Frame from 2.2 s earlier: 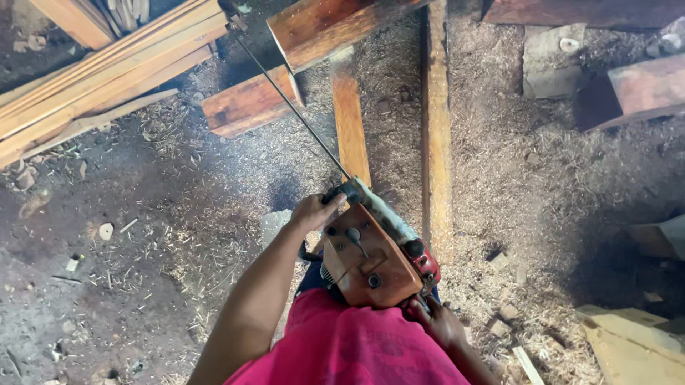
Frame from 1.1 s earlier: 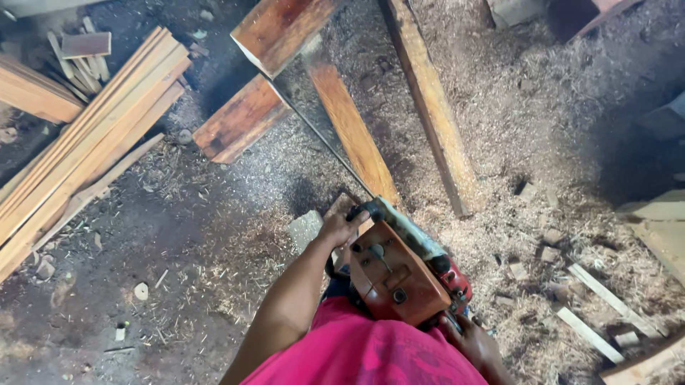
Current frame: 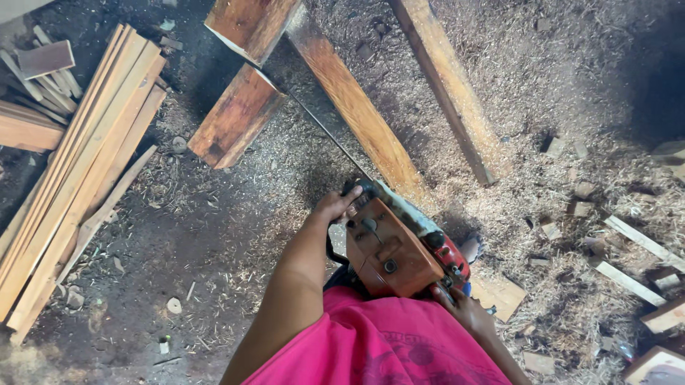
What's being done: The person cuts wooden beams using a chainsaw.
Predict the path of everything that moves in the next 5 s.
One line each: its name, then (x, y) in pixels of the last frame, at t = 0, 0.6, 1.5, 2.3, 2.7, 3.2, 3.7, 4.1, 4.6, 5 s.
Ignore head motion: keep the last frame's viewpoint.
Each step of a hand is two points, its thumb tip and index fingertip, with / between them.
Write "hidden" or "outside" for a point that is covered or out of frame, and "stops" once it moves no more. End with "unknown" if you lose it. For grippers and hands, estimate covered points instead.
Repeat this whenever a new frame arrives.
orange chainsaw: (387, 235) (387, 237) (385, 236) (392, 228) (389, 202) (440, 162) (484, 112) (471, 81) (508, 59) (548, 54)
left hand: (360, 188)/(348, 210) (356, 189)/(346, 207) (358, 189)/(345, 212) (352, 187)/(344, 206) (340, 177)/(335, 203) (403, 123)/(379, 147) (492, 55)/(449, 79) (448, 21)/(418, 56) outside/(457, 13) outside/(507, 17)
right hand: (437, 290)/(449, 290) (433, 288)/(443, 287) (434, 286)/(441, 292) (453, 273)/(459, 267) (464, 227)/(467, 214) (511, 191)/(503, 179) (537, 160)/(524, 155) (542, 120)/(535, 113) (580, 100)/(571, 94) (606, 99)/(599, 98)

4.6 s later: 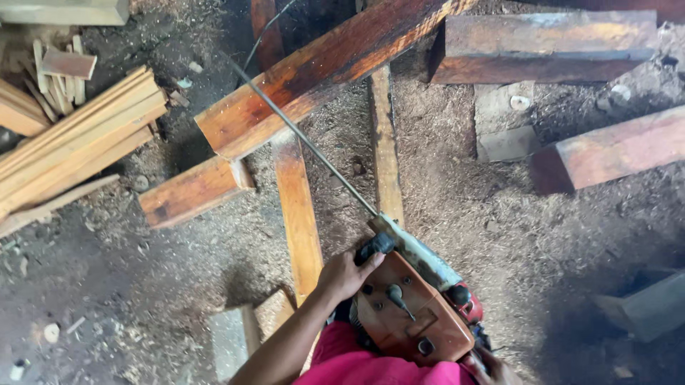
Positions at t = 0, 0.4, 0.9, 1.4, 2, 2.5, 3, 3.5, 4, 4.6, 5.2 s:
orange chainsaw: (407, 293) (447, 300) (449, 315) (449, 315) (449, 311) (448, 309) (448, 308) (447, 306) (444, 301) (442, 296) (440, 290)
left hand: (383, 254)/(367, 246) (446, 258)/(415, 260) (454, 274)/(420, 276) (453, 271)/(417, 275) (448, 266)/(415, 273) (446, 264)/(415, 270) (446, 262)/(413, 270) (443, 260)/(412, 269) (440, 256)/(409, 266) (439, 251)/(410, 261) (438, 246)/(408, 254)
right hand: (463, 353)/(467, 335) (489, 360)/(492, 348) (491, 369)/(492, 359) (485, 368)/(486, 360) (490, 368)/(490, 362) (493, 367)/(492, 362) (496, 365)/(493, 361) (495, 362)/(491, 359) (492, 359)/(487, 358) (491, 355)/(485, 356) (488, 349)/(483, 356)

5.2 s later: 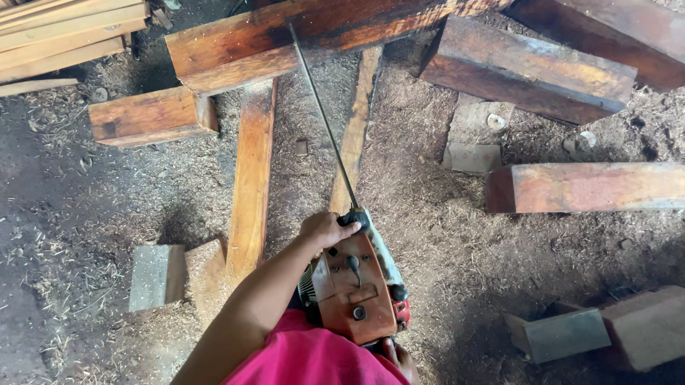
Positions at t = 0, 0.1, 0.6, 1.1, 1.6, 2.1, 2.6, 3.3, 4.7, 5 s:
orange chainsaw: (356, 273) (356, 272) (354, 266) (349, 257) (350, 251) (341, 229) (332, 209) (359, 222) (374, 244) (375, 244)
left hand: (361, 228)/(334, 232) (361, 227)/(333, 230) (359, 222)/(332, 226) (354, 213)/(327, 216) (353, 207)/(325, 211) (345, 183)/(317, 190) (335, 158)/(307, 168) (336, 178)/(320, 188) (352, 198)/(331, 214) (354, 201)/(331, 216)
right hand: (386, 336)/(383, 343) (387, 335)/(383, 339) (384, 329)/(382, 331) (381, 322)/(379, 327) (381, 316)/(378, 323) (372, 295)/(366, 310) (364, 280)/(357, 298) (401, 302)/(396, 314) (419, 327)/(417, 324) (419, 325)/(419, 322)

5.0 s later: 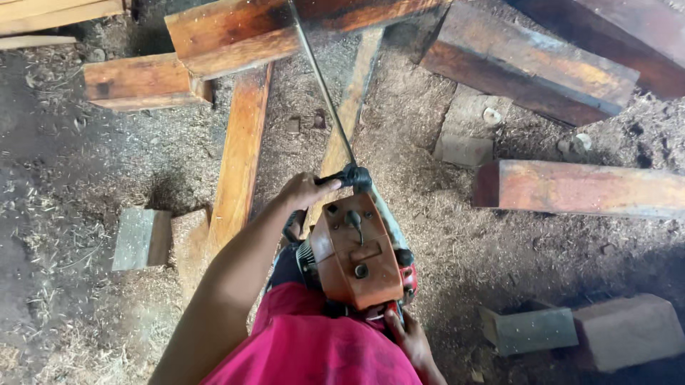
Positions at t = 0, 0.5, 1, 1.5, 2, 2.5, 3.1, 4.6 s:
orange chainsaw: (355, 234) (355, 234) (354, 233) (354, 233) (355, 237) (351, 212) (350, 214) (349, 216)
left hand: (338, 190)/(314, 203) (340, 188)/(315, 202) (338, 187)/(313, 203) (339, 189)/(314, 202) (340, 191)/(314, 204) (336, 165)/(312, 180) (334, 165)/(312, 182) (334, 171)/(311, 186)
right hand: (390, 316)/(391, 313) (389, 309)/(389, 312) (386, 307)/(385, 315) (386, 305)/(384, 319) (385, 307)/(386, 321) (382, 281)/(382, 294) (380, 282)/(381, 300) (380, 284)/(381, 302)

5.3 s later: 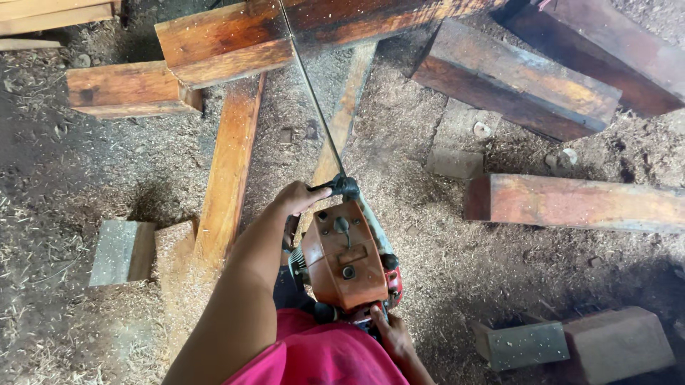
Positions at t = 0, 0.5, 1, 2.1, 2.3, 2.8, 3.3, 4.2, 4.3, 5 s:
orange chainsaw: (346, 238) (347, 244) (340, 212) (344, 203) (352, 204) (336, 196) (346, 196) (345, 203) stops
left hand: (331, 192)/(304, 206) (333, 200)/(309, 213) (323, 167)/(297, 183) (326, 157)/(302, 174) (331, 159)/(307, 176) (313, 150)/(291, 171) (324, 157)/(303, 177) (323, 158)/(304, 177) (323, 158)/(305, 178) (317, 159)/(300, 177)
right hand: (376, 308)/(374, 327) (375, 314)/(377, 330) (369, 282)/(367, 300) (377, 272)/(376, 293) (389, 271)/(386, 291) (378, 268)/(376, 281) (387, 262)/(389, 275) (387, 260)/(388, 269) (386, 260)/(387, 269) (379, 263)/(382, 275)

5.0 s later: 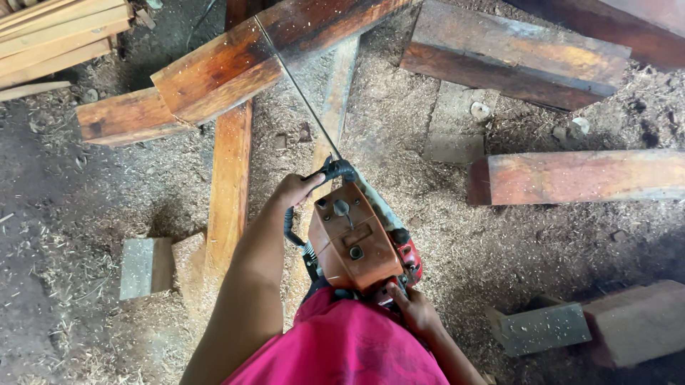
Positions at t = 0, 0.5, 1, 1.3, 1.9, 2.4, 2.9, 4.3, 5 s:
orange chainsaw: (349, 222) (348, 226) (349, 224) (352, 227) (343, 199) (346, 202) (345, 201) (331, 210) (209, 197)
left hand: (322, 177)/(307, 197) (324, 180)/(306, 200) (325, 179)/(307, 199) (327, 182)/(307, 202) (316, 153)/(303, 172) (336, 165)/(311, 173) (331, 168)/(311, 174) (302, 176)/(287, 177) (180, 231)/(176, 236)
right hand: (391, 286)/(398, 294) (389, 288)/(391, 301) (389, 286)/(392, 299) (392, 290)/(396, 303) (381, 271)/(388, 276) (389, 272)/(404, 274) (390, 267)/(400, 277) (389, 266)/(394, 251) (283, 173)/(293, 162)

